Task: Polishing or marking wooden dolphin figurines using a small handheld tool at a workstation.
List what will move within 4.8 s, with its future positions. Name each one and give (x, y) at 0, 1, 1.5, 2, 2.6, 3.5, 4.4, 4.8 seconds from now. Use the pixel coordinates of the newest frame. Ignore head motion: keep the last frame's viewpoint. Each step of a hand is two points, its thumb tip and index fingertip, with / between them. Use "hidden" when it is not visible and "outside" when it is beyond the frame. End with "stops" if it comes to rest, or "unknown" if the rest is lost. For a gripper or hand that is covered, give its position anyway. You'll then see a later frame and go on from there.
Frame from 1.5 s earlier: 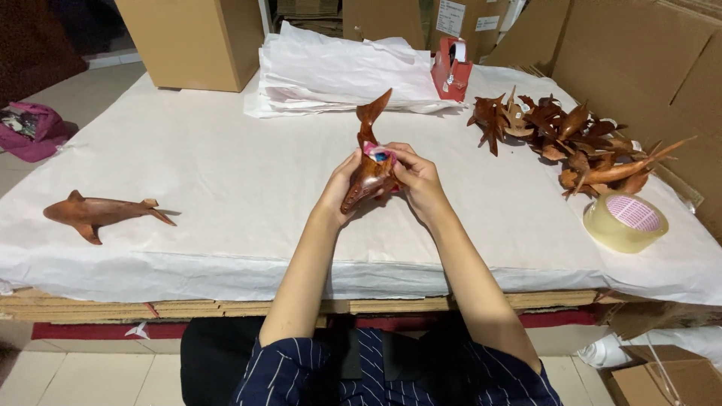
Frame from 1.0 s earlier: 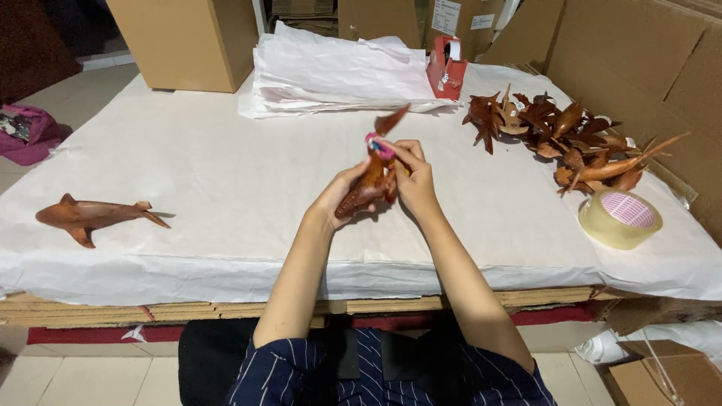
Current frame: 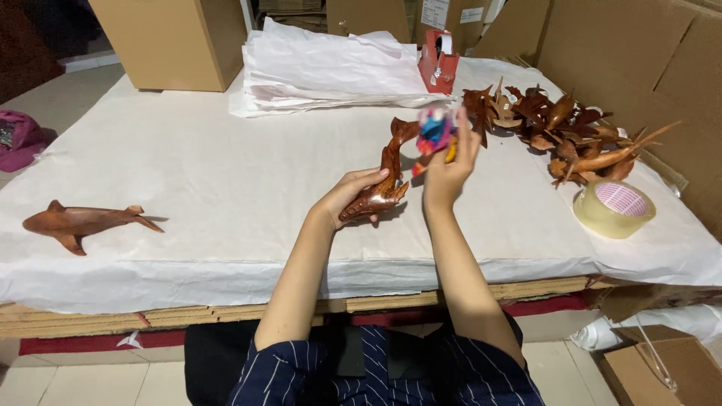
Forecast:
wooden dolphin figurine with white label: (385, 183) (356, 146) (353, 145) (392, 177) (391, 169) (348, 151) (349, 176) (353, 177)
small multicolored polishing cloth: (435, 135) (410, 144) (368, 169) (404, 148) (429, 139) (359, 174) (362, 172) (365, 170)
left hand: (390, 173)/(397, 172) (358, 143)/(346, 126) (337, 135)/(349, 123) (403, 184)/(401, 162) (397, 179)/(396, 160) (340, 142)/(362, 149) (342, 145)/(357, 149) (345, 143)/(365, 159)
right hand: (444, 148)/(460, 109) (422, 140)/(421, 130) (359, 180)/(353, 175) (409, 144)/(407, 135) (441, 137)/(446, 129) (359, 184)/(358, 170) (366, 177)/(357, 166) (372, 175)/(366, 162)

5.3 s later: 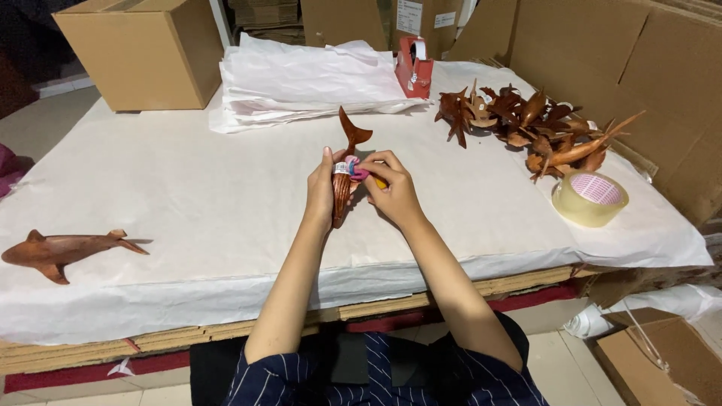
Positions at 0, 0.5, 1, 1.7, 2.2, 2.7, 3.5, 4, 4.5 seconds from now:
wooden dolphin figurine with white label: (343, 177) (348, 175) (363, 174) (382, 134) (316, 150) (343, 173) (352, 178) stops
small multicolored polishing cloth: (358, 170) (365, 171) (403, 155) (421, 156) (367, 193) (394, 168) (357, 166) (370, 155) (366, 154)
left hand: (329, 146)/(347, 154) (337, 146)/(351, 153) (340, 150)/(359, 166) (353, 161)/(356, 174) (320, 150)/(314, 153) (344, 160)/(347, 160) (367, 162)/(348, 161) (379, 174)/(366, 162) (361, 157)/(357, 154)
right hand: (362, 176)/(355, 168) (372, 169)/(363, 169) (414, 143)/(414, 138) (432, 142)/(425, 144) (357, 183)/(357, 160) (405, 150)/(402, 146) (364, 182)/(352, 177) (372, 166)/(364, 150) (367, 164)/(361, 141)

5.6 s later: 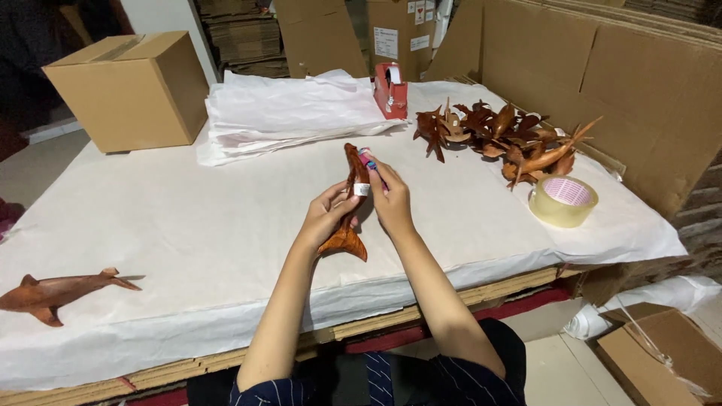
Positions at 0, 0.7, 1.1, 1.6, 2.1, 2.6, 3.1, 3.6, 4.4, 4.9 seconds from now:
wooden dolphin figurine with white label: (357, 192) (365, 200) (338, 184) (340, 189) (339, 193) (333, 202) (345, 198) (345, 189) (342, 181) (340, 186)
small multicolored polishing cloth: (368, 161) (381, 169) (360, 189) (362, 186) (374, 172) (340, 182) (344, 175) (362, 169) (365, 179) (357, 185)
left hand: (360, 197)/(356, 182) (372, 211)/(361, 189) (346, 186)/(332, 174) (352, 193)/(335, 179) (337, 184)/(341, 180) (328, 183)/(336, 177) (346, 186)/(330, 171) (364, 198)/(326, 157) (354, 188)/(320, 159) (349, 180)/(323, 168)
right hand: (371, 168)/(363, 154) (381, 162)/(370, 165) (357, 177)/(356, 189) (362, 163)/(356, 177) (373, 166)/(372, 159) (344, 189)/(332, 173) (351, 187)/(335, 170) (356, 172)/(357, 149) (352, 165)/(356, 179) (344, 177)/(344, 194)

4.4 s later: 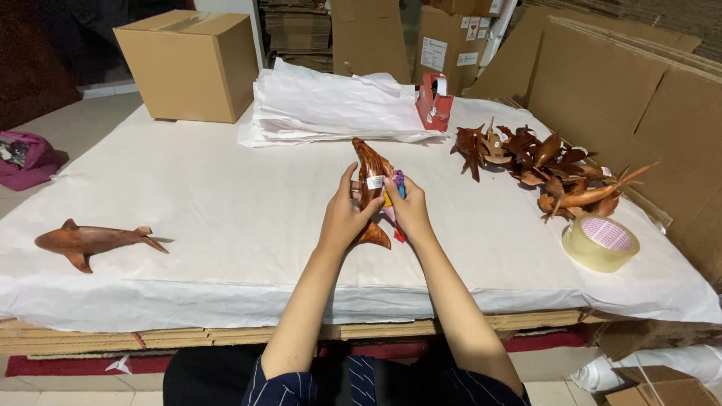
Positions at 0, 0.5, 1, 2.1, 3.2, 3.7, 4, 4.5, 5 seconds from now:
wooden dolphin figurine with white label: (372, 189) (369, 193) (356, 186) (340, 190) (360, 193) (341, 191) (330, 190) (324, 190) (368, 201)
small multicolored polishing cloth: (395, 191) (385, 196) (375, 215) (398, 202) (392, 208) (384, 214) (385, 211) (402, 187) (403, 187)
left hand: (383, 198)/(355, 164) (379, 190)/(355, 173) (365, 181)/(354, 173) (336, 180)/(326, 178) (368, 192)/(360, 187) (347, 179)/(336, 179) (328, 178)/(324, 177) (314, 177)/(323, 181) (375, 185)/(374, 190)
right hand: (384, 175)/(386, 190) (375, 186)/(371, 202) (354, 225)/(375, 231) (384, 192)/(391, 214) (367, 210)/(377, 209) (364, 214)/(365, 207) (366, 219)/(368, 208) (415, 183)/(401, 180) (403, 188)/(407, 174)

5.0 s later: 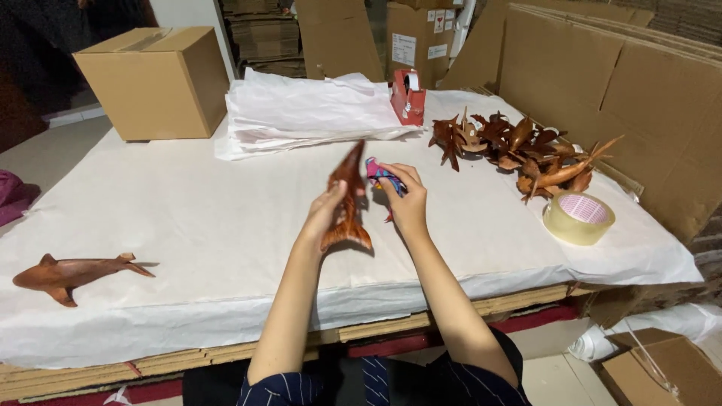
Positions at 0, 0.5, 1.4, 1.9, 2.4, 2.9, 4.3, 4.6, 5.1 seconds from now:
wooden dolphin figurine with white label: (349, 194) (345, 188) (348, 200) (351, 207) (357, 208) (356, 201) (357, 200) (347, 193) (359, 198)
small multicolored polishing cloth: (381, 177) (355, 206) (364, 187) (386, 174) (396, 176) (388, 174) (376, 188) (373, 194) (391, 177)
left hand: (353, 177)/(353, 183) (345, 174)/(342, 181) (351, 182)/(349, 180) (368, 195)/(356, 183) (374, 204)/(361, 181) (371, 193)/(355, 176) (355, 190)/(350, 178) (340, 183)/(329, 172) (352, 188)/(347, 179)
right hand: (381, 178)/(383, 164) (353, 212)/(350, 199) (351, 191)/(354, 181) (378, 172)/(380, 165) (394, 172)/(392, 173) (384, 173)/(386, 161) (368, 176)/(363, 188) (364, 190)/(363, 194) (388, 175)/(393, 171)

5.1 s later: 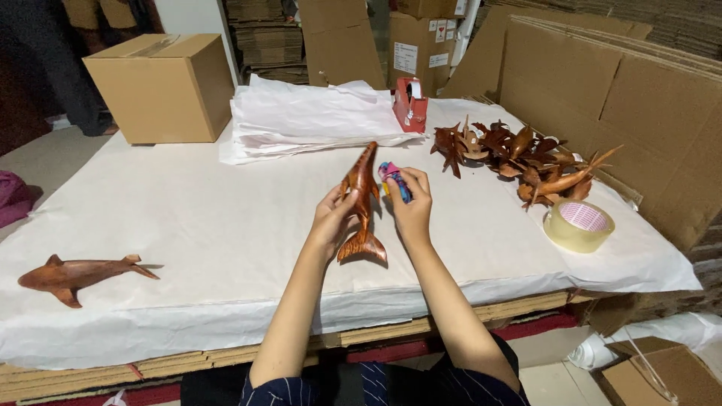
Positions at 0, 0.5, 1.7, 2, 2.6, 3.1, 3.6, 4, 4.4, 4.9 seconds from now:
wooden dolphin figurine with white label: (362, 201) (360, 195) (351, 192) (348, 195) (342, 190) (351, 195) (335, 189) (318, 192) (340, 202) (326, 200)
small multicolored polishing cloth: (394, 180) (379, 192) (370, 194) (356, 190) (354, 202) (376, 195) (355, 215) (376, 220) (364, 204) (354, 219)
left hand: (356, 191)/(350, 182) (357, 188)/(353, 182) (346, 187)/(336, 175) (344, 185)/(345, 175) (336, 184)/(330, 174) (350, 186)/(333, 171) (329, 183)/(315, 177) (311, 180)/(292, 180) (338, 182)/(316, 183) (319, 181)/(301, 190)
right hand: (391, 179)/(395, 174) (373, 194)/(375, 186) (367, 193)/(362, 180) (363, 196)/(355, 179) (358, 207)/(349, 197) (374, 191)/(362, 181) (359, 216)/(348, 222) (370, 210)/(371, 225) (361, 202)/(356, 188) (349, 223)/(346, 213)

